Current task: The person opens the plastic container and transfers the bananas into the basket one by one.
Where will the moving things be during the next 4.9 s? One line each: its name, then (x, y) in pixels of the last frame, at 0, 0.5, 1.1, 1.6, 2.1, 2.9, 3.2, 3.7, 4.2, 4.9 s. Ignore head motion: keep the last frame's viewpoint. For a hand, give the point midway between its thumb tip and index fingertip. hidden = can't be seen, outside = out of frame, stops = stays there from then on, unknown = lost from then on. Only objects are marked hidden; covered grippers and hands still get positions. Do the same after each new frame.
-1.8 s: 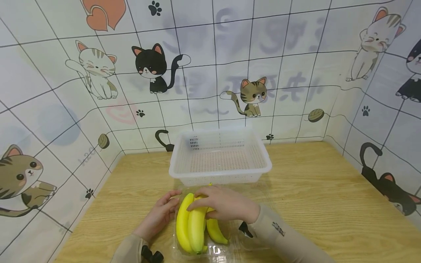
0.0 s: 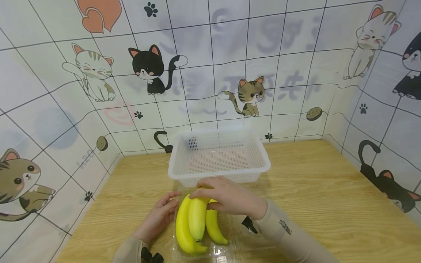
yellow banana: (197, 212) (197, 209) (194, 207) (197, 206) (201, 196) (206, 185) (207, 180) (205, 174) (202, 170) (198, 163)
right hand: (201, 203) (200, 201) (198, 200) (201, 200) (205, 190) (210, 180) (211, 175) (209, 170) (207, 167) (202, 161)

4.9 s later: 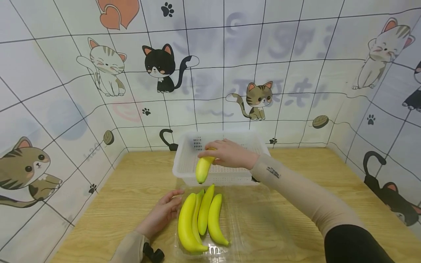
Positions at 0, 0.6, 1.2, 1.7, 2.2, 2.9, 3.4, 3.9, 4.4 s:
yellow banana: (205, 163) (204, 160) (202, 158) (199, 155) (197, 155) (196, 155) (196, 157) stops
right hand: (209, 161) (208, 158) (206, 156) (204, 154) (202, 153) (201, 154) (200, 155) stops

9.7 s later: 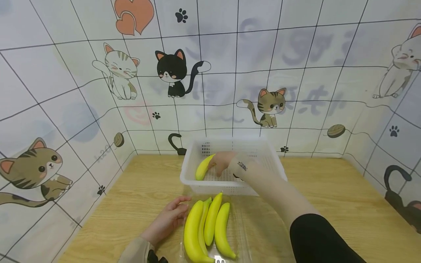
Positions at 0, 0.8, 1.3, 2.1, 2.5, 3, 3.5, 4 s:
right hand: (216, 173) (222, 167) (222, 161) (209, 183) (204, 200) (201, 229) (199, 235) (195, 240)

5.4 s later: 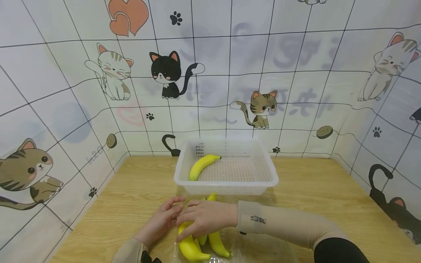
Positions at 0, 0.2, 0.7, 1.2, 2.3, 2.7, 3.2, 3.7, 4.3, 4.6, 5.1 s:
yellow banana: (185, 233) (185, 233) (186, 230) (186, 223) (188, 206) (192, 196) (193, 187) (195, 181) (195, 175) (195, 172) (196, 168)
right hand: (186, 239) (186, 238) (186, 233) (187, 224) (190, 205) (194, 196) (196, 187) (198, 181) (199, 174) (200, 172) (200, 168)

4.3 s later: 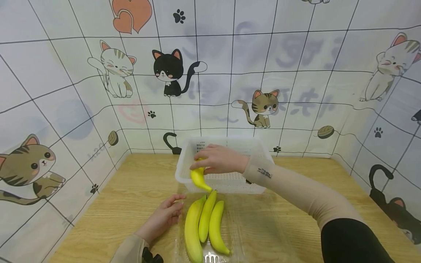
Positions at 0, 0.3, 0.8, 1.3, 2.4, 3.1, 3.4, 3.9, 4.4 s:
yellow banana: (197, 173) (197, 170) (198, 167) (198, 166) (200, 162) (200, 166) (201, 167) (200, 170) (201, 172)
right hand: (200, 173) (201, 170) (202, 167) (202, 166) (203, 163) (204, 166) (204, 167) (203, 171) (203, 174)

